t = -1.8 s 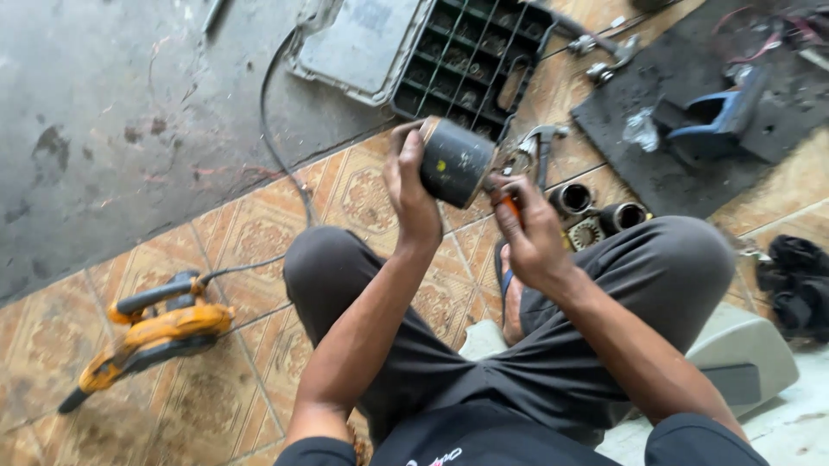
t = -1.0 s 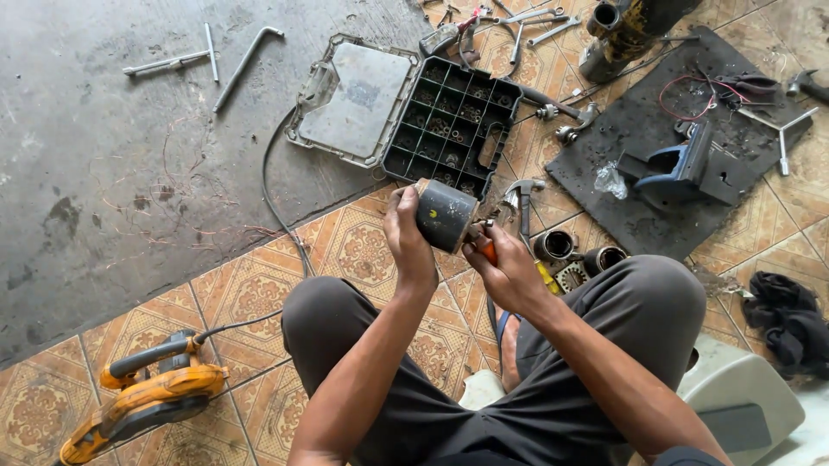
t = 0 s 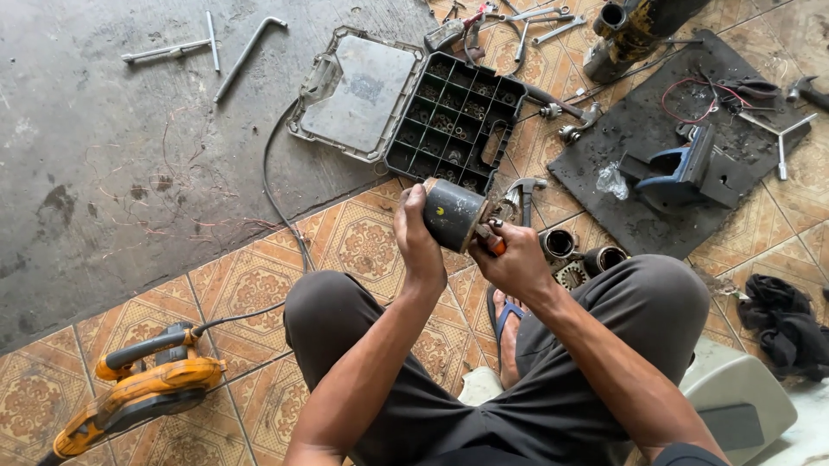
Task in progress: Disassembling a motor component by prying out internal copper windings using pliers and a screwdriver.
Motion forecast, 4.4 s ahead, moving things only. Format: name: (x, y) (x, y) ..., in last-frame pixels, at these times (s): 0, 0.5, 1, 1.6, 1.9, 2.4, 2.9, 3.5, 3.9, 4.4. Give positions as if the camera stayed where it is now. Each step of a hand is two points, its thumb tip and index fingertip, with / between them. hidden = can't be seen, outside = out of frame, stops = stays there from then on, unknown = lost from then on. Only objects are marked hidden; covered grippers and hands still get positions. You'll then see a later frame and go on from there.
dark cylindrical motor housing: (452, 215) (450, 213) (453, 212) (450, 210) (429, 207) (405, 202) (431, 202) (457, 198) (423, 172) (398, 172)
orange-handled long-nose pliers: (490, 237) (492, 239) (490, 238) (489, 235) (486, 233) (485, 240) (490, 237) (495, 227) (514, 216) (496, 245)
left hand: (417, 186)/(434, 198) (415, 181)/(433, 195) (418, 180)/(438, 191) (413, 178)/(436, 187) (390, 177)/(410, 188) (352, 187)/(383, 177) (383, 188)/(410, 183) (428, 179)/(430, 178) (388, 172)/(407, 170) (384, 169)/(413, 160)
right hand: (473, 243)/(485, 251) (473, 242)/(491, 247) (472, 241)/(489, 252) (492, 235)/(491, 228) (489, 235)/(487, 212) (477, 247)/(469, 217) (479, 237)/(486, 217) (485, 228)/(490, 220) (492, 228)/(494, 217) (482, 256)/(483, 274)

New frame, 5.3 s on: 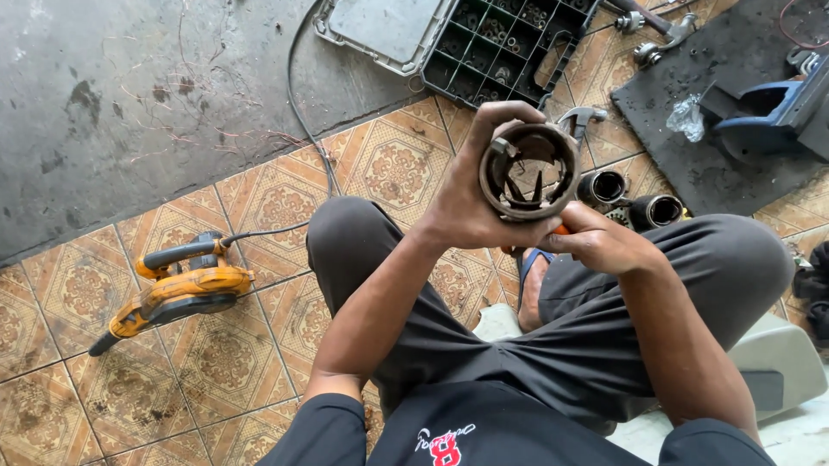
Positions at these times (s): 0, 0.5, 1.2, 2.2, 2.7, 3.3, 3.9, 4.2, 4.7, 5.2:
dark cylindrical motor housing: (528, 171) (532, 185) (531, 189) (531, 195) (537, 203) (466, 135) (450, 111) (444, 102) (457, 112) (476, 118)
orange-handled long-nose pliers: (531, 207) (538, 211) (534, 210) (528, 215) (534, 213) (532, 227) (520, 205) (540, 183) stops
left hand: (548, 225)/(531, 117) (544, 242)/(541, 129) (542, 247)/(540, 135) (539, 251)/(544, 141) (542, 261)/(557, 149) (445, 145)/(476, 84) (428, 110)/(457, 70) (422, 96)/(433, 76) (449, 97)/(448, 95) (476, 105)/(465, 105)
right hand: (549, 244)/(543, 243) (556, 244)/(539, 225) (539, 243)/(512, 210) (541, 242)/(517, 229) (537, 242)/(516, 217) (499, 237)/(522, 239) (499, 218)/(500, 203) (519, 192)/(515, 176) (525, 196)/(535, 198) (524, 193)/(540, 203)

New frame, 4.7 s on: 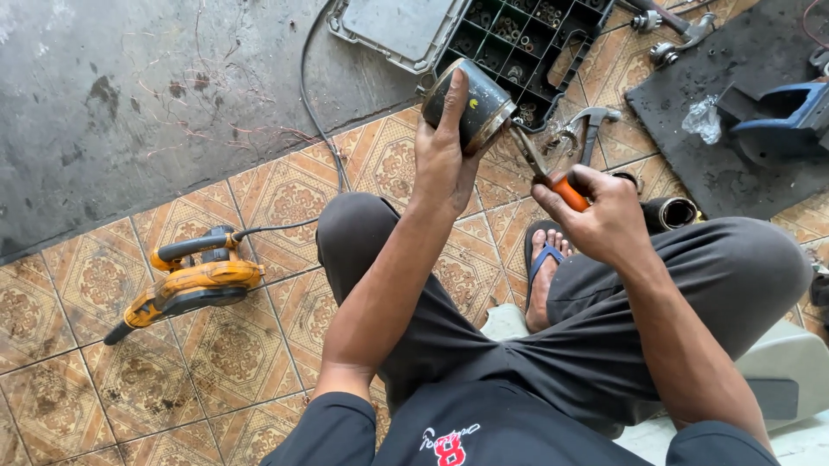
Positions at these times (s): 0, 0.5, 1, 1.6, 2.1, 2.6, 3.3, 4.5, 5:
dark cylindrical motor housing: (469, 106) (489, 113) (465, 112) (474, 107) (513, 151) (523, 175) (498, 156) (475, 109) (475, 109)
orange-handled long-nose pliers: (551, 179) (549, 181) (551, 191) (534, 198) (537, 212) (550, 219) (574, 196) (543, 200) (534, 198)
left hand: (461, 91)/(460, 90) (488, 99)/(478, 100) (434, 78)/(470, 76) (465, 100)/(475, 72) (538, 205)/(525, 102) (546, 229)/(546, 127) (537, 196)/(500, 104) (436, 91)/(491, 73) (436, 93)/(498, 75)
right hand: (537, 193)/(548, 195) (536, 189)/(553, 200) (548, 197)/(545, 204) (568, 197)/(540, 204) (563, 202)/(536, 205) (570, 199)/(546, 218) (595, 181)/(566, 187) (558, 198)/(541, 206) (552, 200)/(527, 205)

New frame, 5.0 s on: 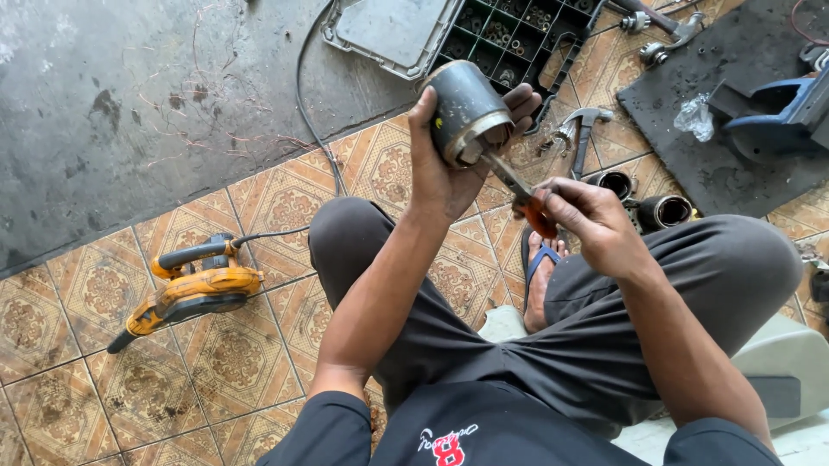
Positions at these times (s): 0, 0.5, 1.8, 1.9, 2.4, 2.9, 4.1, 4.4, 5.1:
dark cylindrical motor housing: (466, 113) (464, 112) (467, 112) (468, 113) (471, 121) (463, 117) (498, 135) (488, 144) (562, 169)
orange-handled long-nose pliers: (527, 199) (544, 195) (539, 193) (535, 194) (519, 204) (540, 195) (526, 200) (563, 187) (642, 143)
left hand: (427, 98)/(488, 79) (423, 100)/(484, 78) (427, 101)/(487, 80) (433, 87)/(478, 75) (437, 93)/(483, 89) (425, 105)/(471, 81) (493, 142)/(489, 88) (536, 191)/(475, 105) (537, 182)/(529, 96)
right hand: (545, 201)/(521, 207) (561, 192)/(546, 195) (554, 190)/(544, 206) (555, 187)/(544, 219) (527, 197)/(522, 229) (558, 196)/(542, 198) (536, 200)/(522, 202) (572, 177)/(557, 204) (574, 194)/(613, 142)

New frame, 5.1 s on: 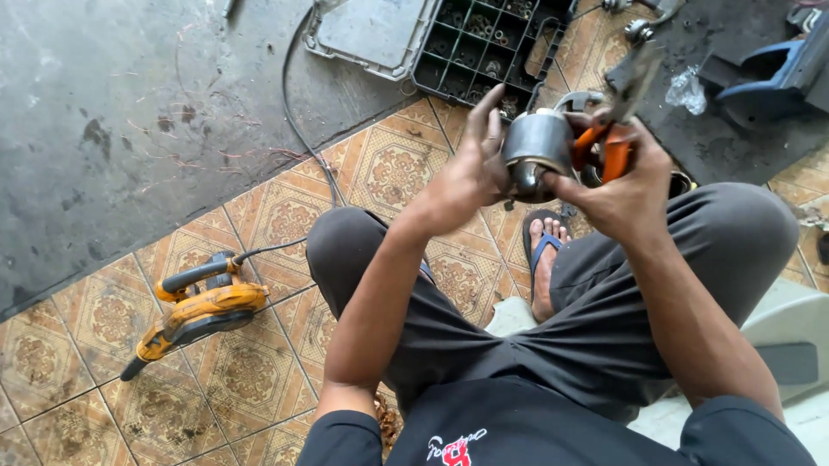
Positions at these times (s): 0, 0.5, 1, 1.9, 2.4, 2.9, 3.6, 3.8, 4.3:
dark cylindrical motor housing: (538, 155) (521, 152) (482, 119) (519, 152) (495, 135) (458, 113) (481, 133) (480, 133) (462, 122)
orange-handled long-nose pliers: (615, 122) (603, 111) (588, 115) (602, 111) (594, 113) (507, 193) (501, 187) stops
left hand: (513, 172)/(498, 85) (512, 123)/(519, 142) (455, 90)/(486, 104) (516, 133)/(514, 147) (484, 117)/(492, 127) (446, 101)/(449, 102) (481, 123)/(470, 119) (479, 122)/(469, 123) (458, 100)/(452, 111)
right hand: (553, 180)/(586, 124) (575, 125)/(575, 114) (553, 151)/(565, 126) (541, 178)/(571, 121) (616, 121)/(571, 117) (539, 185)/(539, 216) (532, 170)/(533, 206) (529, 160)/(535, 196) (523, 177)/(538, 210)

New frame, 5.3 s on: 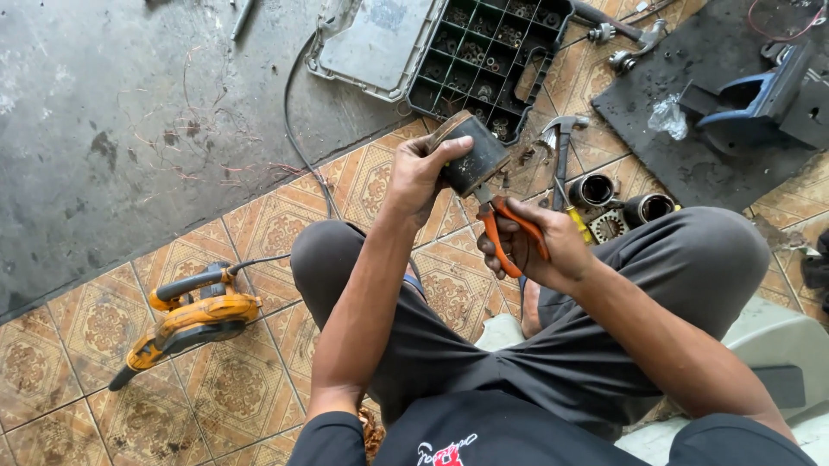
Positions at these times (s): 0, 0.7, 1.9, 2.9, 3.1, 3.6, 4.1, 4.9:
dark cylindrical motor housing: (468, 153) (468, 146) (447, 143) (437, 140) (435, 140) (448, 141) (467, 151) (451, 147)
orange-handled long-nose pliers: (490, 205) (491, 211) (498, 208) (498, 209) (503, 208) (515, 204) (492, 202) (509, 208)
left hand: (465, 141)/(456, 151) (458, 124)/(454, 142) (444, 127)/(436, 142) (418, 123)/(429, 128) (418, 124)/(426, 128) (438, 128)/(439, 135) (459, 129)/(458, 140) (437, 130)/(442, 136)
right hand: (516, 192)/(523, 224) (510, 201)/(516, 237) (524, 208)/(508, 236) (505, 225)/(498, 220) (511, 224)/(502, 216) (519, 219)/(510, 218) (495, 218)/(497, 246) (528, 215)/(515, 231)

